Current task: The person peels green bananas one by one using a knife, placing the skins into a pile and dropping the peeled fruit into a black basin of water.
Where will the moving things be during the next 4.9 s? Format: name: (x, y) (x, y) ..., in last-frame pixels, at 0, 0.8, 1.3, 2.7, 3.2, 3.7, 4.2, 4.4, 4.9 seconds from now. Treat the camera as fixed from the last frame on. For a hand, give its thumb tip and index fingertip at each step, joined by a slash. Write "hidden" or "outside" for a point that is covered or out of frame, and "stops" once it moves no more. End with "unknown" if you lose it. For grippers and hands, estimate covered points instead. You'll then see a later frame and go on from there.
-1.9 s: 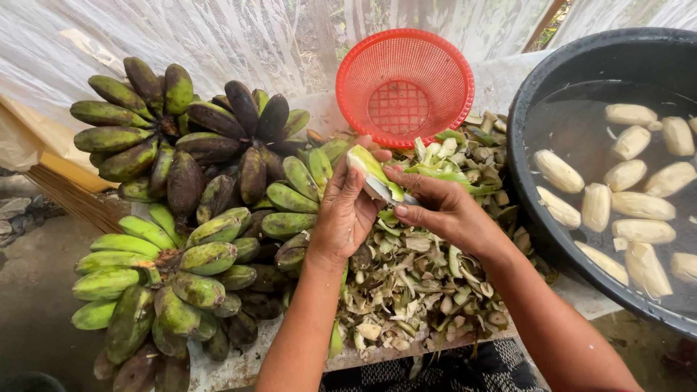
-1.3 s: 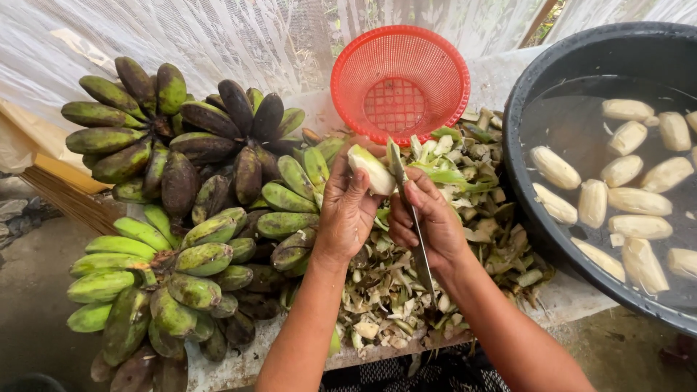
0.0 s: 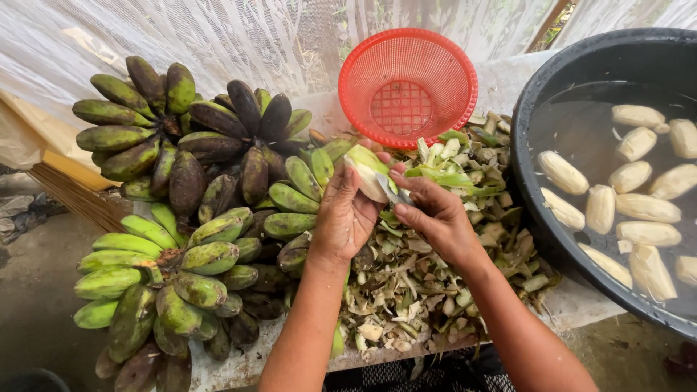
kitchen knife: (396, 196) (398, 193) (436, 221) (448, 234) (484, 238) (397, 214) (398, 213) (398, 213) (407, 211)
pale peeled banana: (368, 174) (386, 175) (395, 176) (399, 182) (369, 167) (372, 173) stops
left hand: (346, 169)/(368, 144) (383, 191)/(383, 150) (403, 194)/(391, 152) (385, 184)/(395, 154) (344, 162)/(367, 142) (356, 169)/(363, 144) (357, 170)/(372, 149) (358, 171)/(373, 151) (359, 171)/(367, 145)
right hand: (400, 211)/(395, 180) (402, 210)/(396, 159) (421, 185)/(402, 161) (434, 197)/(411, 172) (465, 195)/(446, 167) (391, 233)/(397, 175) (393, 231)/(395, 183) (394, 231)/(397, 187) (403, 225)/(404, 181)

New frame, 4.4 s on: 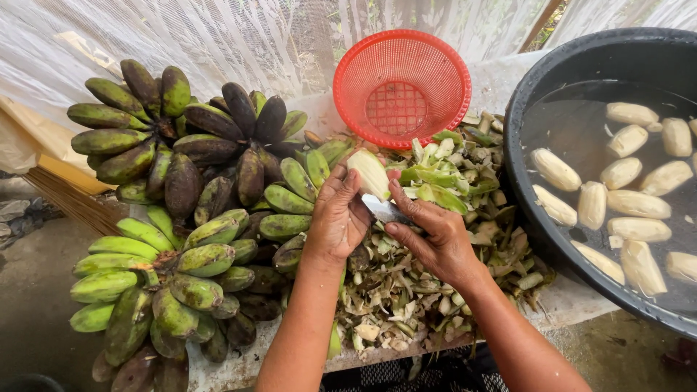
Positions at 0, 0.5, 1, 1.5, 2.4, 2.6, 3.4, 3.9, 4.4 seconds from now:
kitchen knife: (392, 213) (401, 211) (429, 238) (409, 204) (407, 216) (413, 213) (461, 223) (411, 204) (429, 216)
pale peeled banana: (368, 174) (369, 172) (375, 180) (385, 189) (389, 194) (390, 195) (388, 206) (383, 204) (393, 206)
left hand: (351, 172)/(367, 152) (352, 172)/(360, 146) (357, 176)/(367, 150) (369, 181)/(386, 160) (373, 187)/(392, 168) (375, 189)/(392, 169) (377, 191)/(403, 172) (372, 183)/(398, 175) (381, 191)/(397, 181)
right hand: (388, 232)/(390, 187) (397, 226)/(397, 182) (425, 210)/(400, 178) (405, 224)/(403, 152) (404, 236)/(410, 167) (408, 233)/(409, 171) (449, 190)/(434, 152) (412, 221)/(405, 176) (434, 235)/(421, 186)

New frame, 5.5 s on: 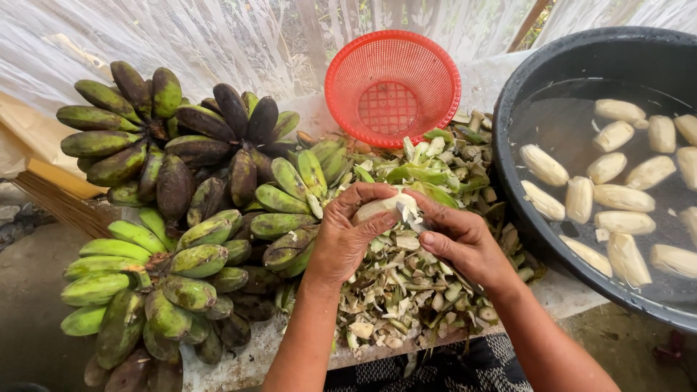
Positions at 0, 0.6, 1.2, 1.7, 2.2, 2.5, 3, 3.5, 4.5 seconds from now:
kitchen knife: (416, 222) (464, 240) (437, 202) (438, 201) (418, 201) (430, 183) (428, 183) (422, 186) (421, 193)
pale peeled banana: (386, 208) (399, 208) (400, 206) (402, 208) (396, 198) (396, 195) stops
left hand: (392, 219)/(390, 197) (375, 207)/(394, 179) (389, 214)/(397, 186) (385, 207)/(401, 186) (380, 198)/(394, 174) (381, 199)/(393, 173) (370, 189)/(387, 168) (371, 188)/(392, 170) (374, 186)/(386, 159)
right hand: (424, 238)/(410, 198) (460, 205)/(429, 199) (440, 206)/(442, 223) (442, 206)/(445, 225) (425, 215)/(421, 219) (435, 190)/(439, 207) (432, 189)/(436, 205) (427, 198)/(435, 208) (423, 203)/(432, 206)

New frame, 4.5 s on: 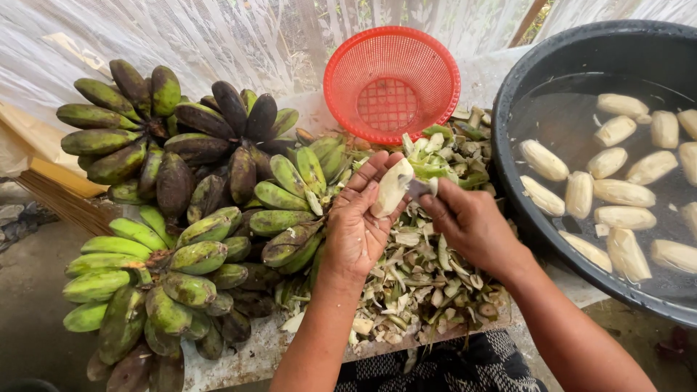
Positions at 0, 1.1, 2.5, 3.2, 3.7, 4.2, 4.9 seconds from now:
kitchen knife: (419, 189) (413, 187) (406, 197) (398, 213) (393, 221) (424, 203) (417, 175)
pale peeled banana: (392, 187) (387, 187) (385, 187) (382, 188) (382, 188) (389, 170) (387, 191)
left hand: (373, 183)/(384, 155) (372, 183)/(377, 153) (367, 180)/(383, 161) (362, 181)/(370, 160) (363, 184)/(360, 161) (358, 177)/(368, 149) (371, 184)/(386, 158)
right hand: (421, 199)/(430, 202) (414, 196)/(423, 203) (410, 207)/(410, 210) (401, 221)/(422, 222) (408, 227)/(413, 221) (433, 207)/(435, 227) (422, 185)/(437, 200)

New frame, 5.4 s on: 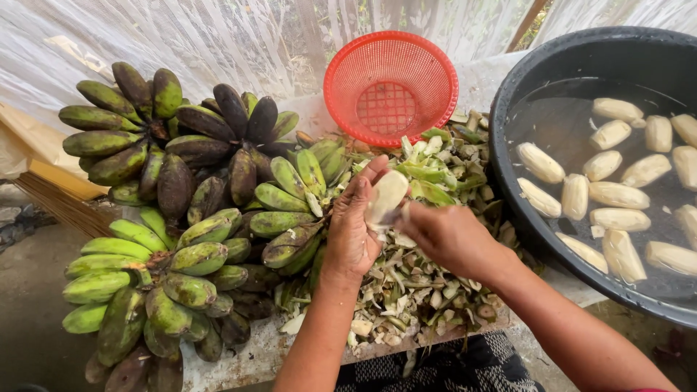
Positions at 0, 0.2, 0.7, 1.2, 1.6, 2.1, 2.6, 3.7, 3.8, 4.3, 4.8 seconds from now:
kitchen knife: (394, 218) (398, 220) (398, 203) (397, 217) (413, 178) (409, 176) (408, 173) (444, 179) (437, 184) (432, 222) (490, 236)
pale peeled banana: (387, 196) (385, 196) (385, 192) (382, 196) (385, 195) (379, 193) (378, 195) (377, 193) (380, 194) (385, 200) (505, 174)
left hand: (360, 183)/(381, 162) (358, 180)/(389, 164) (370, 186)/(370, 150) (365, 184)/(364, 151) (371, 187)/(382, 165) (367, 186)/(373, 158) (361, 182)/(375, 161) (378, 194)/(375, 164) (385, 203)/(377, 170) (392, 211)/(381, 183) (402, 197)/(404, 172)
right hand: (399, 227)/(409, 229) (404, 229)/(397, 231) (396, 214)/(409, 218) (394, 225)/(410, 234) (410, 190)/(421, 204) (410, 189)/(420, 198) (410, 186)/(429, 191) (446, 187)/(422, 163) (442, 204)/(420, 165) (427, 201)/(417, 218) (526, 176)/(506, 184)

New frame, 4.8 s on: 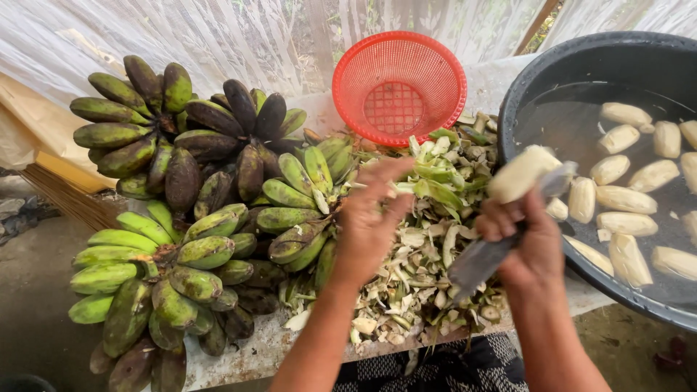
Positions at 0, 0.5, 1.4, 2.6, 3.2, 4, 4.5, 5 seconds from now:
kitchen knife: (503, 237) (462, 195) (426, 226) (335, 157) (476, 226) (412, 230) (415, 228) (448, 236)
pale peeled banana: (523, 174) (579, 151) stops
small bunch of green bananas: (297, 204) (317, 204) (320, 211) (299, 203) stops
single green banana: hidden hidden (387, 204) (325, 177) (425, 201) (400, 212) (408, 212) (405, 226)
left hand: (417, 194)/(420, 169) (324, 176)/(285, 149) (286, 175)/(265, 154) (297, 172)/(287, 156) (368, 197)/(366, 203) (405, 227)/(389, 199) (393, 214)/(389, 205) (426, 238)/(399, 215)
right hand: (542, 178)/(521, 185) (442, 169)/(422, 152) (405, 204)/(411, 201) (318, 196)/(327, 167) (426, 229)/(452, 200) (422, 253)/(411, 200) (425, 245)/(418, 233) (461, 219)/(426, 209)

